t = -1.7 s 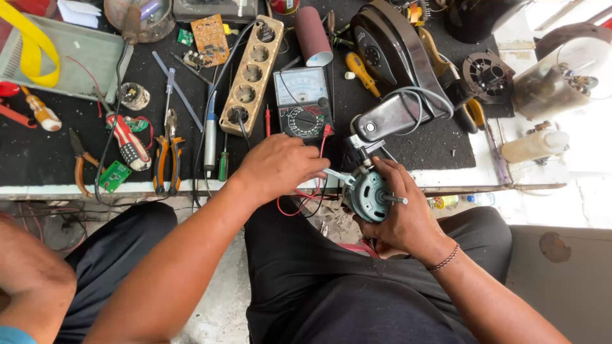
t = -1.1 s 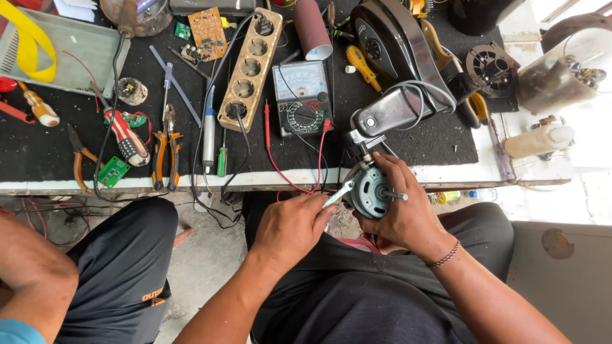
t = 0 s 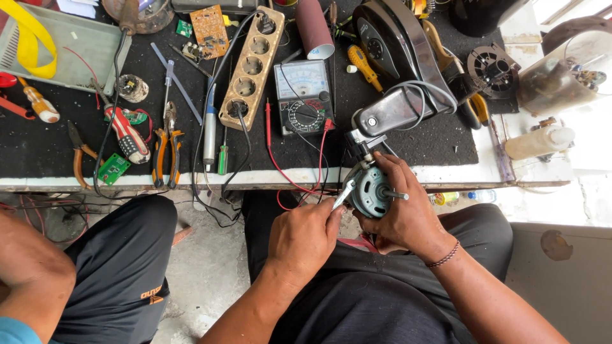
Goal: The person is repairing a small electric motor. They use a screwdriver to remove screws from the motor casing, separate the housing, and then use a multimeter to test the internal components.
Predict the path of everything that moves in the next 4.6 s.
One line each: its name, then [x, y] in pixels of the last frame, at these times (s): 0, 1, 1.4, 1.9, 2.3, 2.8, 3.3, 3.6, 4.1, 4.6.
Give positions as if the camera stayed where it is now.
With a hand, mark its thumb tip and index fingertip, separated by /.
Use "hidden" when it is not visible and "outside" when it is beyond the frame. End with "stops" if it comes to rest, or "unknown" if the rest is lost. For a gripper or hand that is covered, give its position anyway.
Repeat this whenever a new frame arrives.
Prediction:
small silver wrench: [340, 198] [337, 193] [336, 189] [331, 180] [335, 168] [332, 167] [353, 185] [351, 187] [361, 188] [458, 125]
left hand: [341, 213]/[336, 202] [332, 203]/[332, 190] [328, 200]/[330, 189] [322, 187]/[316, 186] [326, 167]/[314, 162] [329, 185]/[334, 184] [378, 208]/[351, 202] [377, 207]/[350, 205] [377, 207]/[350, 202] [373, 208]/[351, 178]
right hand: [355, 216]/[375, 158] [356, 215]/[374, 156] [356, 214]/[374, 156] [356, 217]/[374, 155] [357, 216]/[374, 155] [356, 216]/[375, 156] [366, 226]/[376, 149] [367, 227]/[382, 153] [364, 194]/[355, 162] [476, 112]/[478, 111]

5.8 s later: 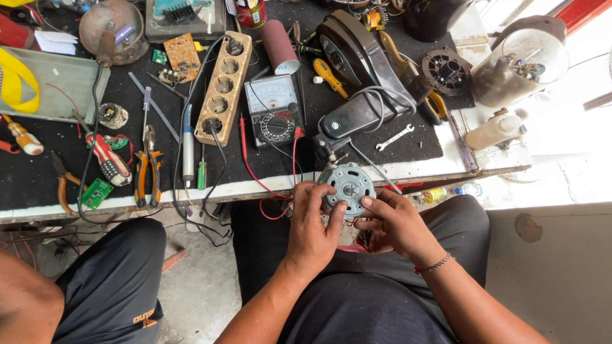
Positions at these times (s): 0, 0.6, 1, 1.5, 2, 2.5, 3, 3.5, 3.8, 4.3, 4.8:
grey metal fan motor on a dark stand: [347, 189] [340, 179] [341, 170] [332, 167] [332, 168] [326, 169] [326, 168] [320, 165] [322, 165] [323, 169] [329, 173]
yellow-handled screwdriver: [330, 78] [330, 78] [330, 78] [330, 78] [330, 78] [330, 78] [330, 78] [330, 78] [321, 61] [393, 47] [407, 179]
left hand: [343, 203]/[333, 193] [330, 198]/[312, 178] [323, 188]/[313, 167] [331, 183]/[308, 159] [331, 183]/[311, 166] [322, 187]/[309, 180] [321, 193]/[315, 177] [329, 192]/[319, 156] [342, 188]/[317, 147] [338, 194]/[310, 143] [333, 196]/[322, 189]
right hand: [364, 200]/[361, 197] [349, 208]/[367, 186] [340, 214]/[369, 173] [335, 219]/[358, 169] [340, 220]/[357, 172] [338, 223]/[350, 176] [369, 156]/[382, 127] [331, 73]/[328, 64] [324, 72]/[318, 40] [385, 36]/[407, 17] [415, 178]/[430, 164]

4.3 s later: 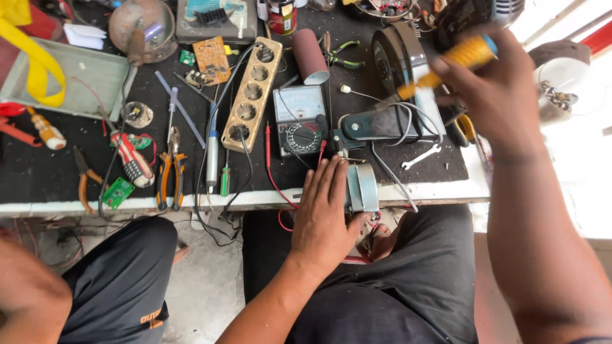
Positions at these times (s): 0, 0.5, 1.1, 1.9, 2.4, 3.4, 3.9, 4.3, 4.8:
yellow-handled screwdriver: [438, 72] [428, 197] [424, 200] [433, 197] [429, 192] stops
left hand: [368, 214]/[345, 162] [364, 217]/[354, 210] [355, 213]/[358, 208] [348, 210]/[353, 204] stops
right hand: [435, 63]/[459, 45] [446, 203]/[460, 189] [443, 201]/[456, 186] [464, 196]/[483, 162] [468, 204]/[479, 174] [469, 199]/[474, 176] [473, 204]/[473, 174] [470, 202]/[480, 173] [471, 203]/[469, 171]

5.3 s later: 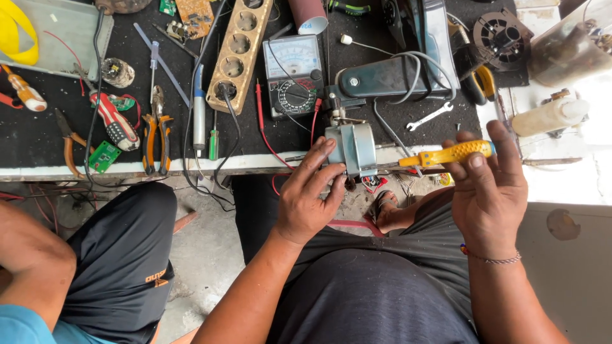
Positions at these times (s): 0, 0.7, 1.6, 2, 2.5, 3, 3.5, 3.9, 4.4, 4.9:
yellow-handled screwdriver: [436, 157] [437, 162] [435, 162] [437, 169] [436, 172] [434, 179] [432, 175] [432, 177] [412, 183] [388, 196]
right hand: [475, 159]/[494, 126] [478, 173]/[484, 133] [473, 172]/[486, 133] [463, 166]/[484, 133] [448, 166]/[460, 145] [434, 193]/[437, 177] [428, 182]/[425, 172] [431, 183]/[430, 171] [381, 189]/[386, 171] [367, 178]/[365, 167]

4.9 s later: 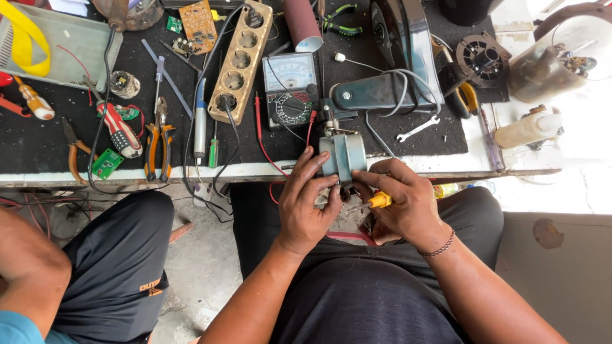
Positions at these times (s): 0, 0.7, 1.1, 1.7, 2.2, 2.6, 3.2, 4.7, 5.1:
yellow-handled screwdriver: [378, 201] [378, 199] [410, 179] [395, 178] [400, 176] [402, 179] [396, 174] stops
long silver screw: hidden hidden [390, 170] [362, 168] [366, 166] [364, 165] [363, 167] stops
left hand: [337, 185]/[338, 179] [358, 172]/[359, 163] stops
right hand: [358, 184]/[355, 173] [359, 188]/[359, 179] [380, 171]/[386, 167] [371, 171]/[375, 167] [372, 170]/[375, 162] [371, 171]/[375, 161] [369, 173]/[373, 168] [367, 168]/[369, 169] [365, 175]/[379, 151]

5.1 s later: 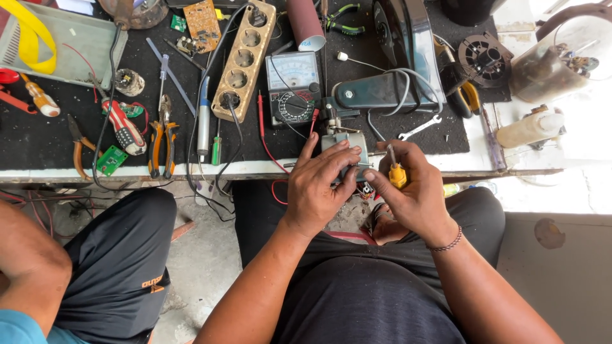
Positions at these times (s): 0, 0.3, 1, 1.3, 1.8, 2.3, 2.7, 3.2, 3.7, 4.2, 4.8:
yellow-handled screwdriver: [397, 174] [398, 174] [488, 139] [480, 134] [428, 178] [407, 182] [402, 189] [417, 172] [413, 158] [409, 153] [403, 137]
long silver screw: [361, 166] [362, 166] [457, 136] [458, 139] [458, 143] [458, 143] [458, 143] [458, 143] [458, 143] hidden hidden
left hand: [358, 167]/[360, 159] [358, 167]/[360, 159] [367, 174]/[363, 158] [366, 174]/[353, 148] [364, 178]/[318, 135] [371, 179]/[320, 139] [370, 182]/[320, 145] [364, 186]/[323, 134] [377, 180]/[334, 135] [378, 179]/[333, 135] [375, 188]/[333, 134]
right hand: [367, 173]/[381, 149] [366, 173]/[378, 152] [462, 137]/[463, 137] [461, 132]/[463, 123] [400, 181]/[401, 160] [381, 186]/[374, 170] [375, 196]/[370, 176] [415, 185]/[416, 169] [408, 170]/[407, 153] [410, 165]/[407, 153] [401, 151]/[395, 139]

